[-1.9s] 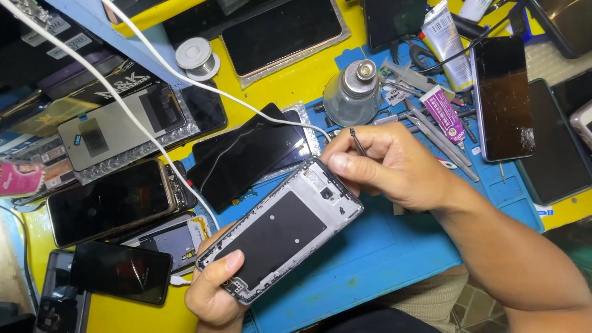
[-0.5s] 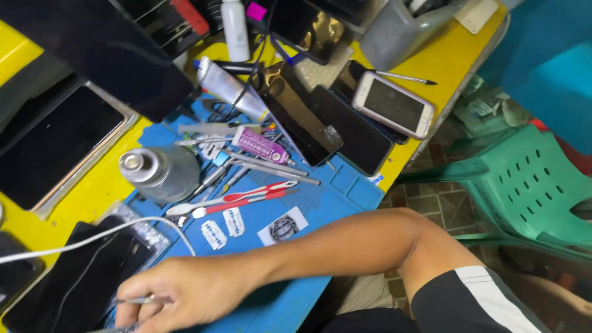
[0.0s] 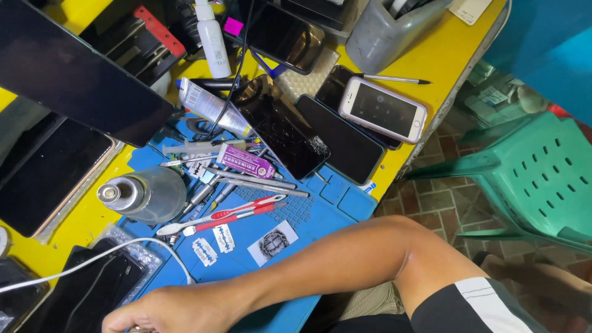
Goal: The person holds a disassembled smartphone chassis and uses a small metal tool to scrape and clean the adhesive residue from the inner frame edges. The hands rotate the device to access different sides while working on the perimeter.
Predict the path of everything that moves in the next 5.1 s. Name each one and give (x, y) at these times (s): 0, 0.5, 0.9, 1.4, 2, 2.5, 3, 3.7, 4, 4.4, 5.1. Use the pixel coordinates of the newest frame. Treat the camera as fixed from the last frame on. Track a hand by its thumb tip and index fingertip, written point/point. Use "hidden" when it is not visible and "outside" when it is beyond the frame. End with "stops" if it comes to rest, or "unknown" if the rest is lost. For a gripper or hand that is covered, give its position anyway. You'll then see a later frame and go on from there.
thin metal scraping tool: (141, 330) outside outside outside outside outside outside outside outside outside outside
right hand: outside outside (149, 278)/(101, 277) outside outside (168, 332)/outside outside outside (167, 322)/outside (167, 328)/outside outside

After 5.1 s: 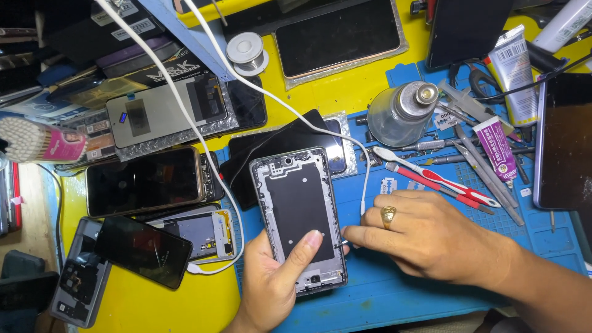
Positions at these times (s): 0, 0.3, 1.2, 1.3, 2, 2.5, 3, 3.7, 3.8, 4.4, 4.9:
disassembled smartphone chassis: (299, 223) (298, 223) (301, 225) (301, 225) (324, 237) stops
thin metal scraping tool: (348, 242) (353, 237) (349, 233) (349, 239) (386, 184) (383, 184) (384, 185) (387, 185) (386, 183) (389, 189) (389, 189)
left hand: (317, 236)/(325, 218) (317, 238)/(324, 218) (323, 241)/(329, 221) (320, 240)/(327, 221) (340, 256)/(347, 241) (339, 255)/(340, 233) (341, 257)/(348, 245) (339, 257)/(345, 249) stops
right hand: (365, 234)/(349, 231) (366, 237)/(355, 225) (364, 233)/(346, 220) (366, 235)/(347, 227) (390, 191)/(388, 176) (403, 182)/(383, 173) (380, 204)/(379, 177) (395, 183)/(382, 181) (395, 186)/(377, 176) (377, 206)/(380, 176) (374, 211)/(379, 176)

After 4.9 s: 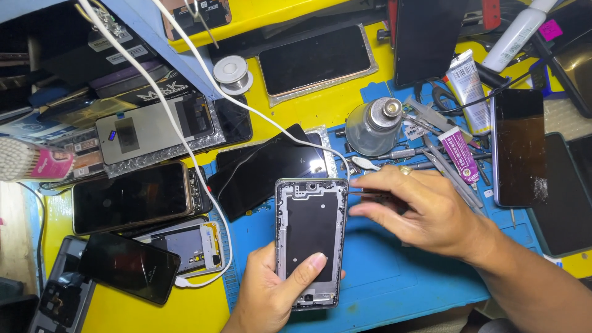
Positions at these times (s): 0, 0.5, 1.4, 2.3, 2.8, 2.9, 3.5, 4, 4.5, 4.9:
disassembled smartphone chassis: (311, 243) (311, 244) (312, 244) (311, 240) (314, 241) (312, 240) (312, 240) (309, 241) (315, 241) (324, 240)
thin metal scraping tool: (366, 194) (359, 194) (359, 192) (351, 198) (353, 198) (353, 198) (354, 198) (357, 201) (374, 227) (374, 243)
left hand: (322, 258)/(331, 251) (323, 260)/(332, 251) (325, 259)/(331, 248) (322, 253)/(319, 233) (324, 257)/(320, 238) (323, 255)/(318, 235) (322, 256)/(318, 238) (320, 256)/(325, 242) (325, 257)/(326, 245) (331, 256)/(329, 242)
right hand: (354, 215)/(357, 183) (371, 198)/(356, 190) (371, 197)/(355, 187) (379, 194)/(353, 187) (377, 189)/(352, 193) (365, 201)/(351, 197) (359, 202)/(356, 190) (360, 205)/(357, 192) (359, 211)/(350, 196) (360, 220)/(357, 203)

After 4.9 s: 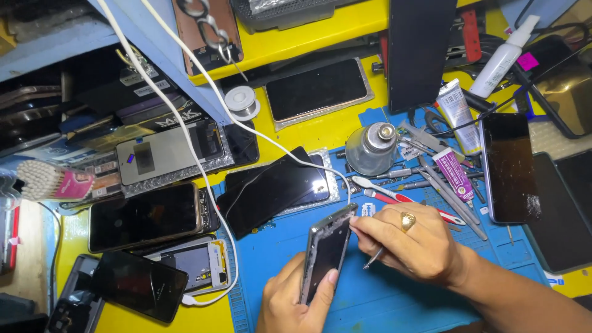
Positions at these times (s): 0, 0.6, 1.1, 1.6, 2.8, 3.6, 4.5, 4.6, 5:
disassembled smartphone chassis: (327, 256) (323, 261) (313, 256) (317, 255) (342, 275) (250, 240) (234, 253) (232, 253) (226, 256)
thin metal scraping tool: (374, 258) (396, 234) (354, 210) (351, 214) (385, 221) (326, 259) (309, 302) stops
left hand: (334, 271)/(332, 258) (334, 274)/(339, 268) (324, 269)/(323, 251) (327, 269)/(319, 249) (344, 288)/(339, 295) (239, 259)/(239, 194) (206, 253)/(252, 200) (207, 254)/(251, 200) (212, 263)/(245, 203)
right hand: (360, 236)/(357, 219) (371, 223)/(381, 222) (369, 213)/(358, 198) (386, 209)/(352, 205) (362, 250)/(352, 229) (288, 286)/(290, 263) (320, 297)/(309, 294) (319, 299)/(308, 294) (335, 302)/(307, 290)

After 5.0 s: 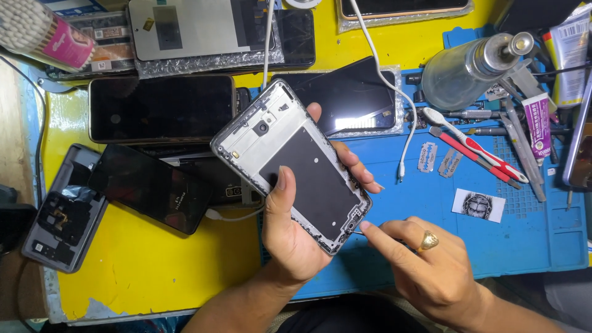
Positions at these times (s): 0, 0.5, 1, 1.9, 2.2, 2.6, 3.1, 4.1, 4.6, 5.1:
disassembled smartphone chassis: (292, 168) (290, 171) (286, 171) (283, 167) (284, 165) (288, 163) (290, 161) (285, 162) (282, 161) (287, 156)
thin metal scraping tool: (363, 233) (359, 233) (365, 237) (359, 235) (362, 237) (369, 242) (355, 237) (351, 240) (351, 239) (408, 215)
left hand: (285, 171)/(316, 110) (284, 170)/(310, 110) (282, 172)/(300, 110) (281, 172)/(302, 110) (284, 164)/(306, 108) (291, 163)/(310, 107) (291, 159)/(314, 109) (285, 158)/(307, 107) (282, 161)/(304, 107) (259, 154)/(318, 101)
right hand: (400, 239)/(368, 223) (367, 244)/(360, 219) (356, 248)/(358, 235) (366, 235)/(349, 231) (355, 245)/(353, 234) (353, 258)/(354, 231) (360, 240)/(349, 236) (360, 240)/(343, 233) (357, 242)/(342, 236) (411, 224)/(397, 187)

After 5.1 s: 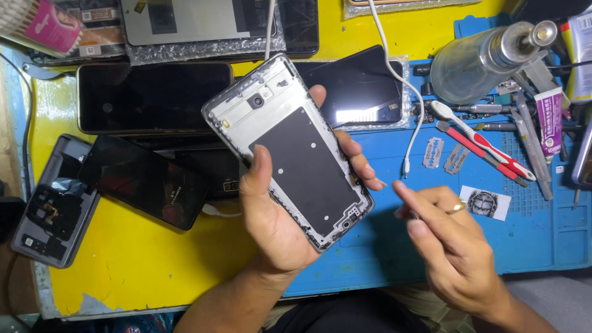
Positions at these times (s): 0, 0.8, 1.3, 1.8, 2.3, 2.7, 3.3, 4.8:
disassembled smartphone chassis: (289, 153) (329, 162) (332, 164) (309, 156) (295, 154) (288, 153) (287, 154) (315, 154)
thin metal scraping tool: (413, 215) (385, 231) (385, 236) (384, 224) (381, 221) (384, 221) (389, 220) (380, 223)
left hand: (258, 150)/(323, 93) (299, 133)/(375, 114) (306, 134)/(376, 116) (287, 144)/(347, 103) (278, 158)/(329, 100) (273, 163)/(322, 99) (271, 163)/(322, 99) (292, 134)/(354, 105)
right hand: (416, 223)/(402, 185) (435, 240)/(391, 220) (394, 235)/(386, 233) (391, 229)/(379, 224) (379, 227)/(372, 222) (375, 234)/(380, 226) (375, 233)/(377, 209) (422, 216)/(388, 210)

